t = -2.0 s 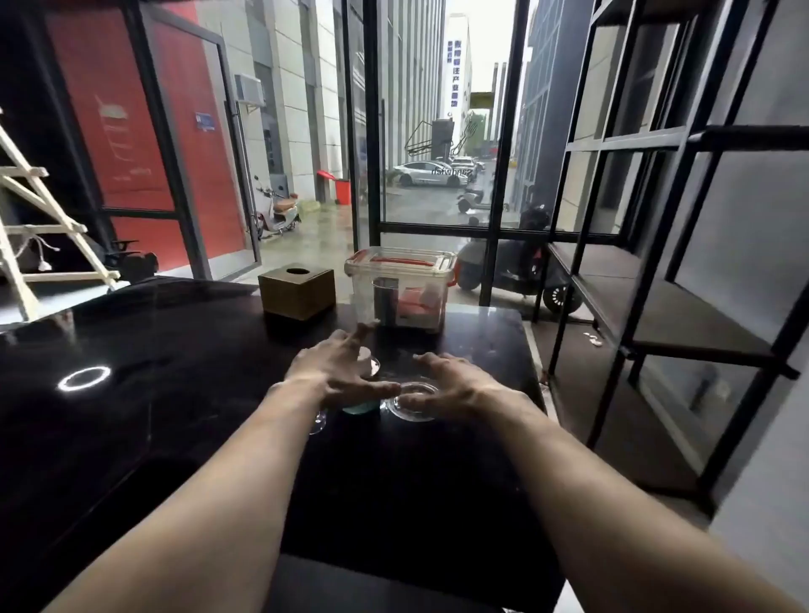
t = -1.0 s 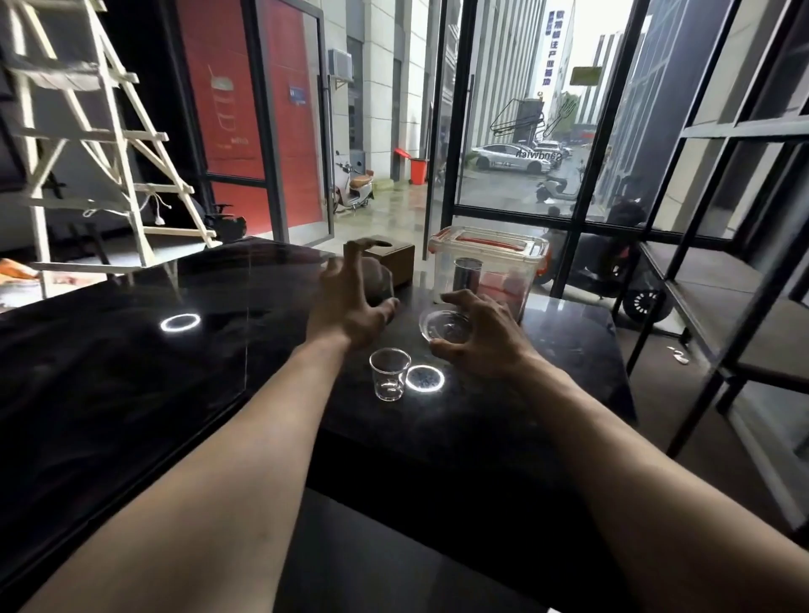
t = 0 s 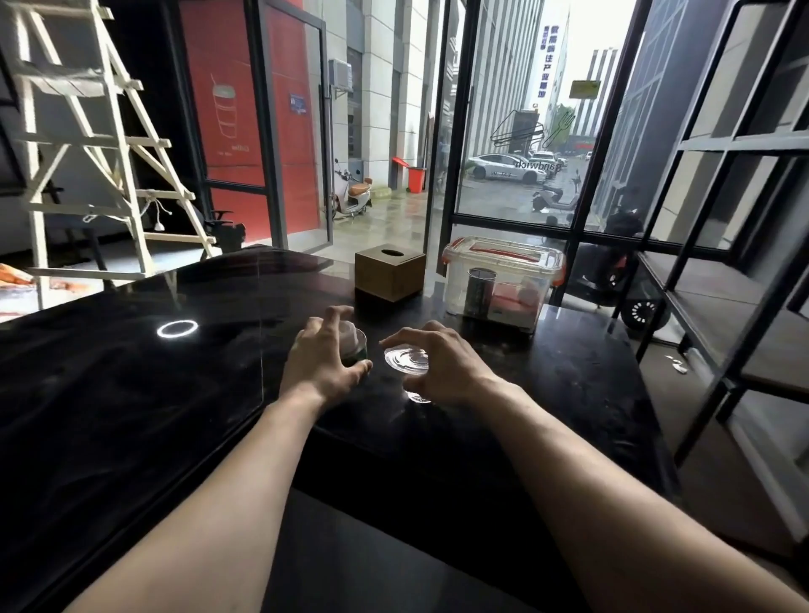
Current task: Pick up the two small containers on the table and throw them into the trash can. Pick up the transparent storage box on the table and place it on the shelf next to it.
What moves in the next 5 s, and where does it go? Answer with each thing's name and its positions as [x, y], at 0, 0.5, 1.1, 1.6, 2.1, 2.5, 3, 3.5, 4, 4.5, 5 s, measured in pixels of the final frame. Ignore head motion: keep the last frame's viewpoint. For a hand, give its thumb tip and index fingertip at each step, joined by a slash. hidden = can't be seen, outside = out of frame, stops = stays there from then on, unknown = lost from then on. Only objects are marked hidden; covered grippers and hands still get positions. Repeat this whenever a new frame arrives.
small jar with white top and green base: [350, 345] [463, 330] [803, 387] [752, 453] [637, 543] outside outside hidden hidden hidden hidden
shallow round clear plastic container: [408, 359] [533, 338] outside [803, 461] [673, 563] outside outside hidden hidden hidden hidden
left hand: [372, 366]/[351, 314] [481, 361]/[465, 303] [796, 416]/[772, 343] [759, 477]/[731, 416] [651, 563]/[630, 515] outside outside outside/[596, 579] [769, 565]/[715, 508] [807, 452]/[759, 402] [632, 284]/[603, 255]
right hand: [406, 382]/[382, 342] [525, 363]/[510, 314] outside [806, 483]/[778, 433] [682, 581]/[660, 538] outside outside outside/[637, 603] [778, 564]/[754, 526] outside/[794, 413] [666, 319]/[657, 295]

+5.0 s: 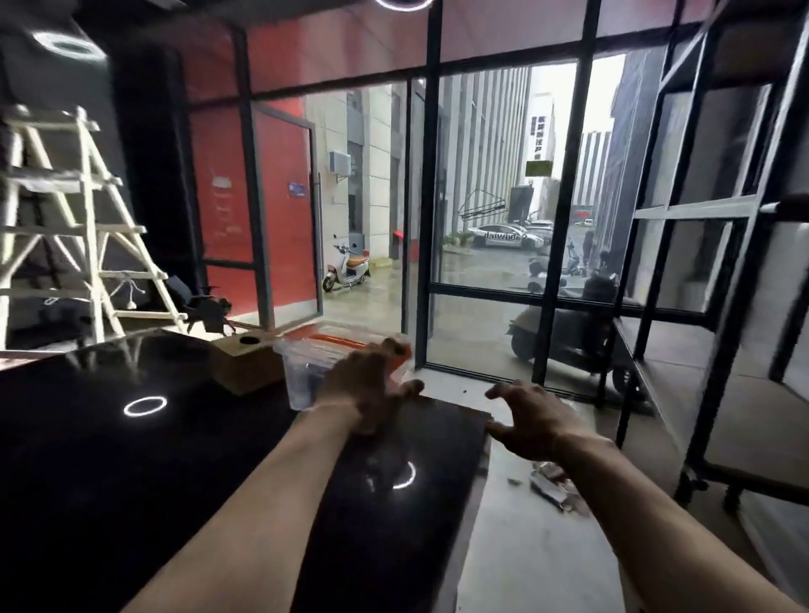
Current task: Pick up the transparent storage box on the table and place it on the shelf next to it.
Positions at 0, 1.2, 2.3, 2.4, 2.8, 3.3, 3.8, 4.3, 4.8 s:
transparent storage box with orange handle: [322, 367] [359, 376] [786, 541] [798, 560] [786, 535] [671, 417] [597, 350] [580, 317] [634, 321]
left hand: [422, 385]/[406, 349] [299, 323]/[297, 322] [726, 464]/[704, 468] [737, 478]/[701, 472] [729, 465]/[688, 456] [630, 371]/[611, 373] [577, 313]/[563, 321] [566, 289]/[557, 294] [616, 300]/[609, 301]
right hand: [482, 424]/[486, 391] [380, 347]/[409, 347] outside outside outside [760, 390]/[764, 384] [644, 323]/[647, 321] [615, 295]/[619, 296] [653, 306]/[664, 307]

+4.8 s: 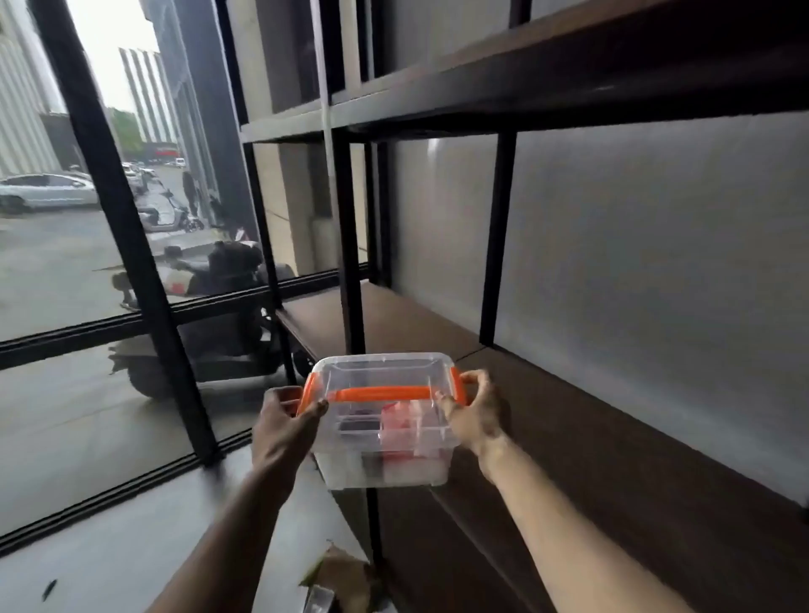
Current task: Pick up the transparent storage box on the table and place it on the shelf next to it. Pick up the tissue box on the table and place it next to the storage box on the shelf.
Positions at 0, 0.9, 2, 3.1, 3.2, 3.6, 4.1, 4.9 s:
transparent storage box with orange handle: [383, 418] [616, 538] [611, 556] hidden hidden hidden hidden hidden
left hand: [331, 399]/[308, 400] [567, 483]/[552, 458] [577, 524]/[573, 468] unknown
right hand: [436, 391]/[456, 380] [660, 536]/[719, 553] [634, 567]/[688, 547] unknown

